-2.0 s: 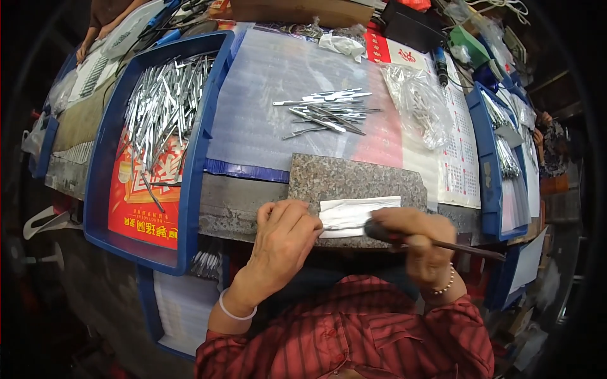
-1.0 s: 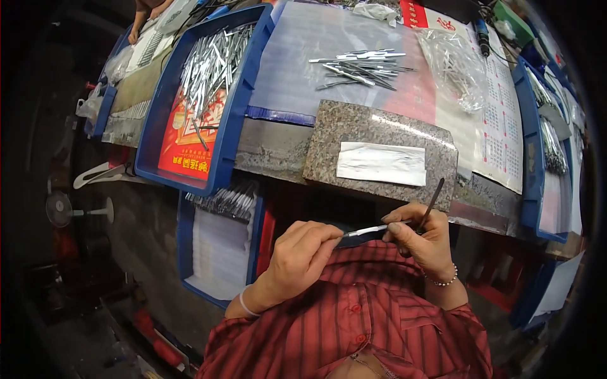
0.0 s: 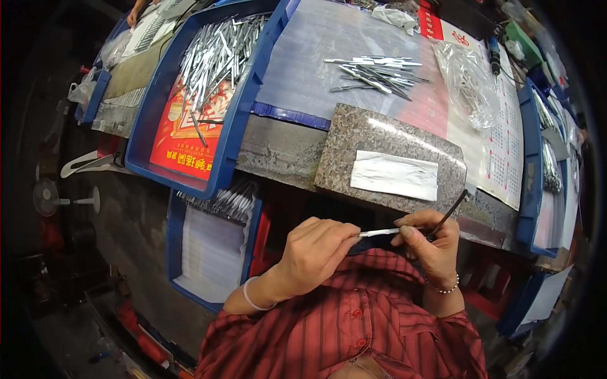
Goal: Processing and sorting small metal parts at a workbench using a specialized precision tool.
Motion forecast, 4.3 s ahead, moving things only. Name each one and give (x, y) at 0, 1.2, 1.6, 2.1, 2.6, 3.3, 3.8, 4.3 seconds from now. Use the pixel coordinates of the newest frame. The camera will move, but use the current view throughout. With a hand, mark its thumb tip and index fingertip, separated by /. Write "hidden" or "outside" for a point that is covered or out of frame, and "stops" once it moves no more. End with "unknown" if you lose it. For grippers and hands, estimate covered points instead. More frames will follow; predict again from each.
dark-handled screwdriver-like tool: (438, 226) (411, 185) (467, 207) (421, 255) (403, 258) (371, 280) (382, 265) (442, 227)
slim silver metal tweezers: (376, 232) (365, 169) (384, 173) hidden hidden hidden hidden hidden
slim silver metal tweezers: hidden hidden hidden hidden hidden hidden (338, 62) (394, 232)
left hand: (353, 238)/(356, 230) (356, 184)/(355, 180) (349, 184)/(351, 178) (220, 230)/(218, 231) (194, 203)/(195, 203) (348, 95)/(352, 83) (333, 83)/(327, 79) (385, 240)/(385, 218)
right hand: (404, 229)/(400, 222) (371, 182)/(379, 170) (489, 207)/(449, 188) (392, 256)/(387, 252) (379, 263)/(374, 257) (365, 288)/(362, 276) (378, 273)/(373, 264) (398, 242)/(399, 231)

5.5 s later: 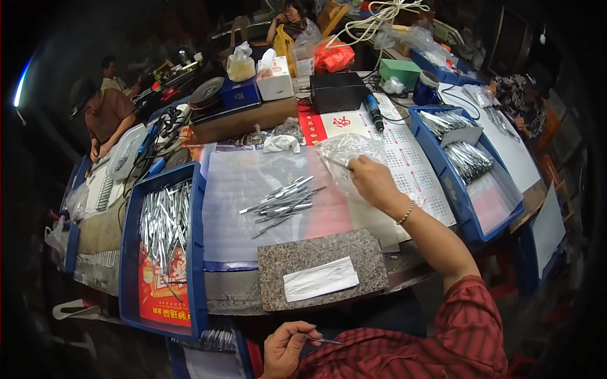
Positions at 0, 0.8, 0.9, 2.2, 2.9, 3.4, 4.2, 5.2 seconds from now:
dark-handled screwdriver-like tool: (345, 167) (373, 331) (373, 332) (354, 355) (358, 278) (354, 265) (346, 296) (316, 277)
slim silver metal tweezers: (321, 339) (320, 331) (321, 331) (319, 325) (316, 281) (316, 281) (303, 286) (294, 286)
left hand: (304, 332)/(312, 326) (301, 329)/(315, 312) (301, 328)/(315, 312) (305, 318)/(318, 315) (296, 290)/(296, 285) (299, 292)/(297, 284) (286, 296)/(283, 288) (282, 298)/(282, 287)
right hand: (356, 175)/(355, 173) (349, 334)/(339, 327) (349, 335)/(338, 328) (337, 333)/(329, 327) (347, 285)/(340, 269) (328, 274)/(329, 267) (306, 299)/(304, 285) (289, 288)/(294, 277)

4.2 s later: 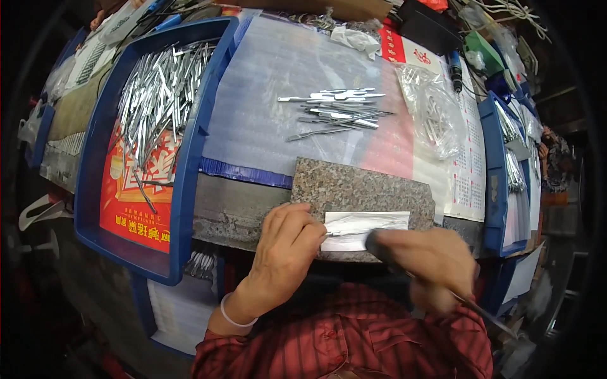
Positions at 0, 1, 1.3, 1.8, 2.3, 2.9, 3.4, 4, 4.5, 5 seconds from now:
dark-handled screwdriver-like tool: (436, 282) (411, 246) (438, 283) (413, 243) (444, 283) (330, 317) (314, 313) (356, 304) (429, 261) (457, 139)
slim silver metal tweezers: (349, 233) (340, 230) (351, 233) (348, 231) (335, 247) hidden hidden hidden hidden hidden
slim silver metal tweezers: (313, 134) (313, 134) (313, 134) (313, 134) hidden hidden hidden (310, 130) (359, 273) (351, 312)
left hand: (318, 238)/(323, 229) (316, 241)/(322, 227) (318, 238)/(322, 229) (319, 235)/(322, 229) (300, 252)/(300, 249) (147, 262)/(146, 262) (197, 291)/(196, 288) (293, 135)/(286, 130) (329, 279)/(331, 272) (351, 318)/(349, 307)
right hand: (374, 266)/(377, 245) (364, 249)/(364, 227) (398, 291)/(387, 247) (392, 242)/(388, 228) (427, 283)/(396, 280) (321, 330)/(321, 317) (313, 324)/(312, 314) (355, 317)/(353, 306) (399, 285)/(398, 255) (443, 158)/(444, 155)

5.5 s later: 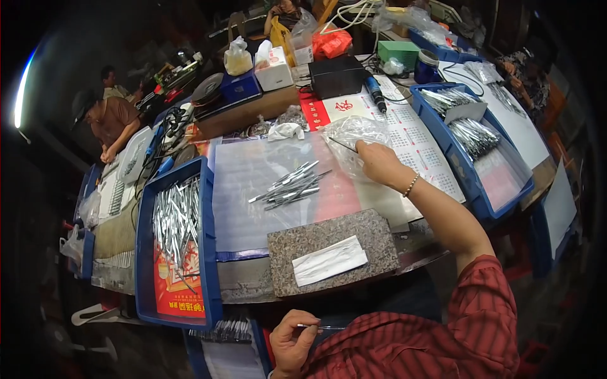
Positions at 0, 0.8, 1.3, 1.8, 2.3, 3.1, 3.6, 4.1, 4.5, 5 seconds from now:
dark-handled screwdriver-like tool: (353, 150) (398, 270) (384, 310) (371, 326) (381, 330) (387, 270) (365, 272) (421, 286) (326, 265) (344, 289)
slim silver metal tweezers: (321, 327) (348, 299) (338, 305) (332, 307) (340, 309) (326, 262) (320, 264) (309, 268) stops
left hand: (317, 324)/(317, 321) (340, 301)/(344, 291) (320, 302)/(331, 293) (318, 302)/(329, 295) (332, 311)/(334, 304) (314, 277)/(312, 271) (310, 281)/(309, 271) (302, 284)/(297, 274) stops
right hand: (368, 157)/(365, 153) (365, 299)/(366, 292) (355, 312)/(348, 302) (350, 320)/(343, 309) (362, 315)/(355, 308) (365, 269)/(354, 254) (347, 277)/(340, 250) (367, 282)/(373, 273) (308, 268)/(312, 261) (305, 294)/(308, 277)

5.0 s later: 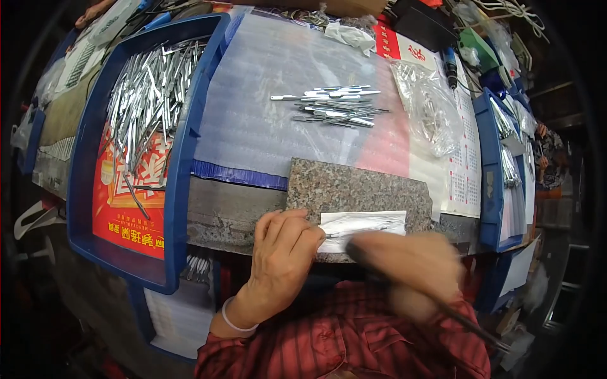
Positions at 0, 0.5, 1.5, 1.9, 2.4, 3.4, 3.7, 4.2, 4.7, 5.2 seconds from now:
dark-handled screwdriver-like tool: (422, 294) (428, 234) (404, 275) (386, 282) (421, 262) (388, 275) (439, 274) (447, 271) (406, 272) (347, 305)
slim silver metal tweezers: (341, 233) (348, 231) (339, 306) (325, 305) (345, 288) (335, 249) (358, 243) (364, 250) (266, 292) (142, 257)
left hand: (313, 246)/(319, 236) (311, 241)/(317, 235) (306, 316)/(307, 315) (301, 310)/(302, 303) (313, 298)/(316, 292) (322, 256)/(323, 252) (320, 253)/(327, 245) (322, 255)/(325, 254) (238, 304)/(233, 305) (141, 267)/(139, 266)
right hand: (358, 285)/(360, 255) (400, 231)/(391, 221) (369, 294)/(365, 288) (347, 299)/(346, 291) (378, 273)/(375, 265) (343, 268)/(345, 251) (449, 279)/(405, 252) (430, 271)/(409, 265) (379, 281)/(369, 281) (330, 308)/(327, 304)

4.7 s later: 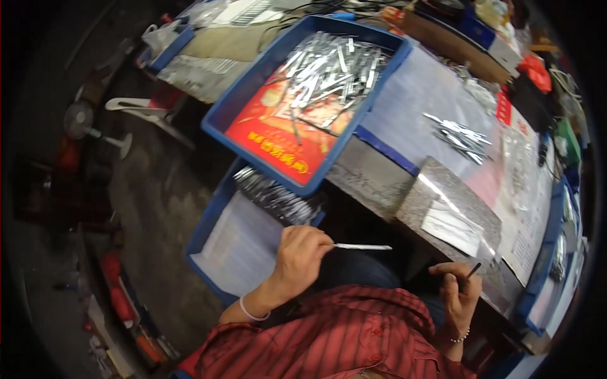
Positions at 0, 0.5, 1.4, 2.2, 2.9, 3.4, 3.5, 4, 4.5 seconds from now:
dark-handled screwdriver-like tool: (469, 275) (416, 284) (409, 297) (492, 279) (512, 170) (518, 170) (523, 197) (462, 320) (419, 348)
slim silver metal tweezers: (360, 246) (244, 183) hidden hidden hidden hidden hidden hidden hidden
slim silver metal tweezers: hidden hidden (463, 152) (454, 279) (418, 296) (407, 282) (411, 282) (440, 306) (445, 306)
left hand: (329, 247)/(328, 243) (238, 190)/(237, 188) (451, 149)/(453, 144) (434, 281)/(439, 272) (417, 303)/(420, 293) (409, 280)/(413, 279) (413, 276)/(420, 274) (432, 297)/(437, 296) (434, 295)/(436, 296)
right hand: (447, 276)/(439, 273) (401, 283)/(403, 276) (405, 303)/(408, 296) (470, 280)/(471, 268) (508, 185)/(510, 184) (523, 192)/(521, 190) (520, 210)/(519, 204) (453, 317)/(454, 309) (411, 346)/(405, 349)

